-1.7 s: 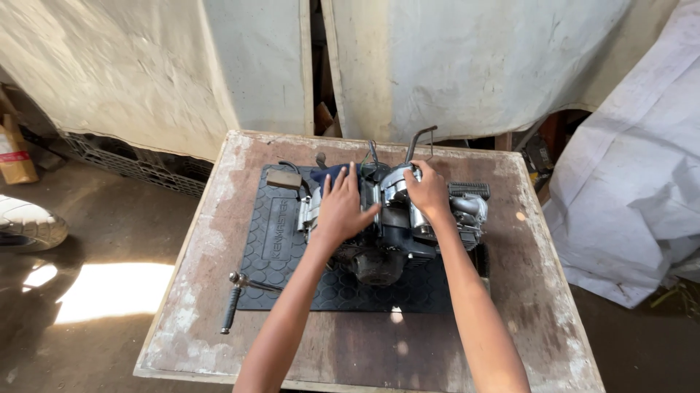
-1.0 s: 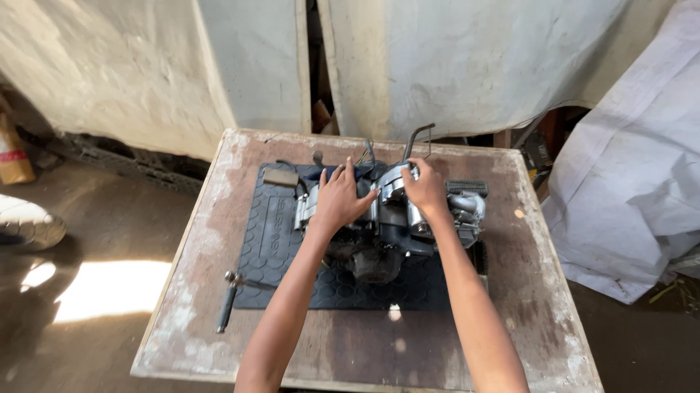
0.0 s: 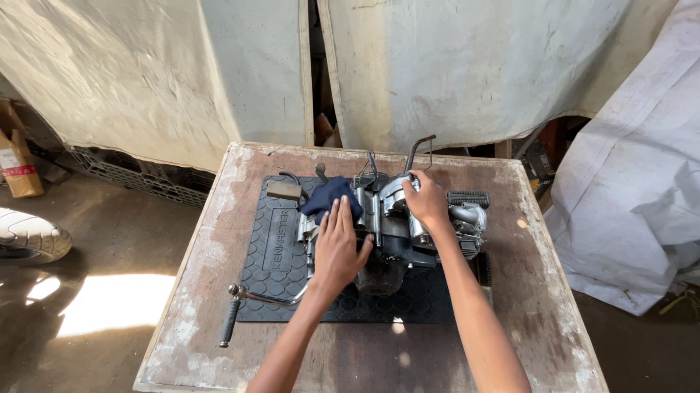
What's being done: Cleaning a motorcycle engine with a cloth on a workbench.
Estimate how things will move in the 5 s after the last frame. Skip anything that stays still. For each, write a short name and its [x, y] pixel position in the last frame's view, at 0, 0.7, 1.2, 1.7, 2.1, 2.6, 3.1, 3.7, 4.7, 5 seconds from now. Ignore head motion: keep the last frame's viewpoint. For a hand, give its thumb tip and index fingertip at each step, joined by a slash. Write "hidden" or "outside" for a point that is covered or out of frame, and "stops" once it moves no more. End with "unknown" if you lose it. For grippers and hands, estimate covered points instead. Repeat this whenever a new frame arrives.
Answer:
dark blue cloth: [330, 198] [328, 194] [330, 187] [343, 191] [366, 199] [362, 193] [361, 191] [364, 197] [373, 209] [368, 189]
left hand: [369, 238]/[346, 199] [370, 222]/[345, 185] [368, 204]/[345, 174] [363, 217]/[364, 185] [334, 189]/[328, 170] [328, 189]/[331, 189] [331, 190]/[324, 188] [331, 190]/[321, 186] [327, 191]/[321, 189] [327, 189]/[328, 185]
right hand: [402, 183]/[406, 176] [402, 183]/[405, 176] [401, 181]/[405, 175] [403, 184]/[407, 176] [377, 208]/[380, 185] [337, 208]/[353, 184] [340, 214]/[360, 188] [340, 226]/[362, 199] [343, 240]/[365, 214] [343, 209]/[364, 194]

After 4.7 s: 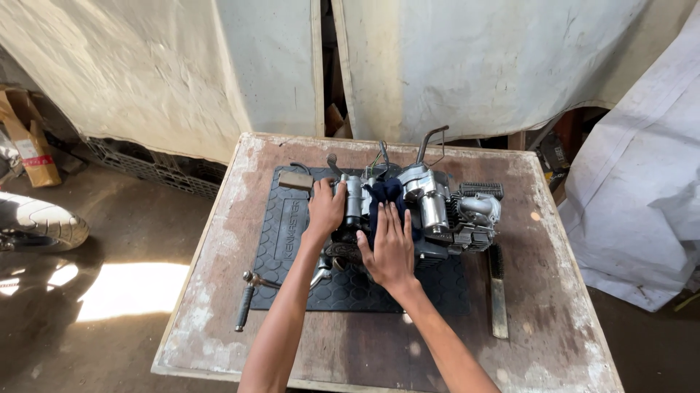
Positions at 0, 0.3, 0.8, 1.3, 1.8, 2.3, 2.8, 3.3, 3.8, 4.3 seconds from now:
dark blue cloth: [387, 200] [382, 180] [383, 183] [386, 195] [385, 199] [386, 198] [383, 183] [379, 182] [385, 199] [386, 202]
right hand: [357, 230]/[379, 205] [357, 200]/[378, 185] [360, 206]/[378, 189] [357, 217]/[377, 199] [359, 228]/[378, 208] [356, 234]/[378, 209] [355, 212]/[377, 191] [357, 209]/[376, 189] [357, 229]/[378, 203] [356, 235]/[377, 208]

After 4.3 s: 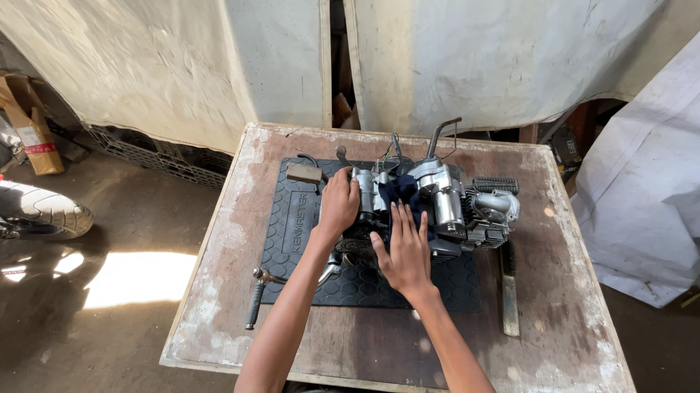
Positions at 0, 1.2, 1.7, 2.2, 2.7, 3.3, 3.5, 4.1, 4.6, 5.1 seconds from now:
dark blue cloth: [401, 198] [393, 194] [390, 183] [392, 181] [392, 193] [392, 196] [392, 183] [393, 190] [396, 201] [394, 183]
left hand: [351, 178]/[353, 168] [353, 177]/[353, 170] [355, 179]/[354, 174] [353, 177]/[356, 175] [340, 186]/[351, 174] stops
right hand: [371, 232]/[392, 204] [366, 220]/[390, 197] [358, 198]/[384, 173] [365, 196]/[385, 173] [363, 218]/[382, 192] [365, 221]/[382, 194] [363, 197]/[380, 175] [364, 210]/[386, 186] [367, 226]/[389, 198] [365, 203]/[387, 178]

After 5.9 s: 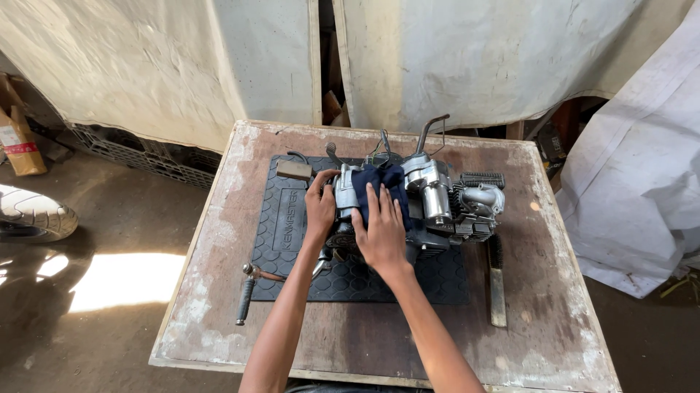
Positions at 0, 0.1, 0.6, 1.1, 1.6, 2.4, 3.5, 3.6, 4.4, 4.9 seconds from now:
dark blue cloth: [380, 184] [380, 189] [379, 177] [380, 171] [380, 190] [383, 179] [383, 183] [385, 192] [385, 199] [384, 178]
right hand: [354, 210]/[369, 184] [355, 214]/[369, 188] [355, 198]/[369, 175] [350, 189]/[368, 169] [353, 215]/[369, 189] [352, 201]/[376, 177] [354, 209]/[373, 180] [358, 221]/[376, 192] [361, 228]/[377, 199] [356, 199]/[376, 174]

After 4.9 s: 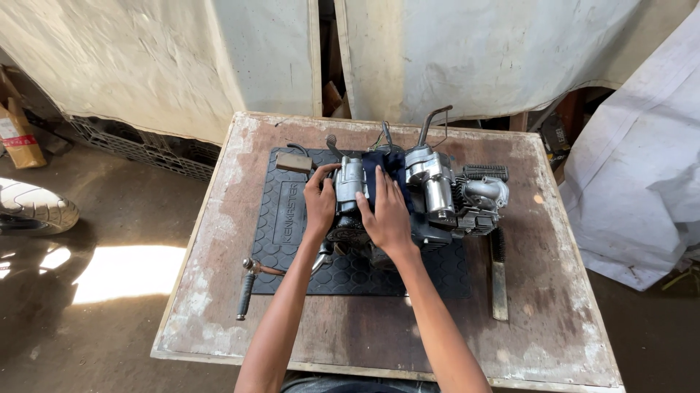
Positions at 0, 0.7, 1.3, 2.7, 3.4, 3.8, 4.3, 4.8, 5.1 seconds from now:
left hand: [327, 181]/[341, 163] [327, 182]/[342, 163] [327, 182]/[342, 164] [327, 182]/[342, 163] [391, 192]/[388, 171] [427, 208]/[394, 170] [427, 210]/[395, 172] [424, 226]/[397, 190] [422, 209]/[394, 167]
right hand: [357, 192]/[377, 167] [358, 197]/[379, 167] [354, 188]/[377, 159] [355, 200]/[375, 165] [411, 150]/[427, 128] [433, 152]/[438, 135] [431, 153]/[427, 146] stops

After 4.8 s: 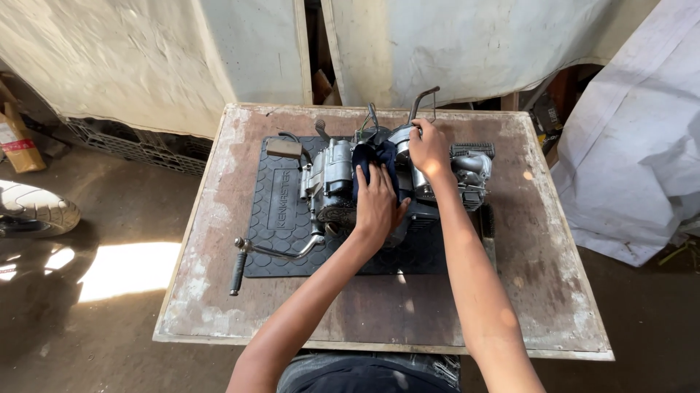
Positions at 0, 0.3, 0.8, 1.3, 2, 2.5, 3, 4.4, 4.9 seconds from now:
dark blue cloth: [372, 163] [373, 142] [373, 147] [374, 160] [368, 153] [385, 184] [397, 185] [351, 85] [360, 146]
left hand: [409, 201]/[382, 168] [408, 186]/[379, 147] [408, 193]/[380, 156] [413, 202]/[382, 168] [415, 196]/[381, 159] [421, 232]/[396, 192] [426, 227]/[414, 191] [351, 103]/[345, 74] [386, 160]/[384, 132]

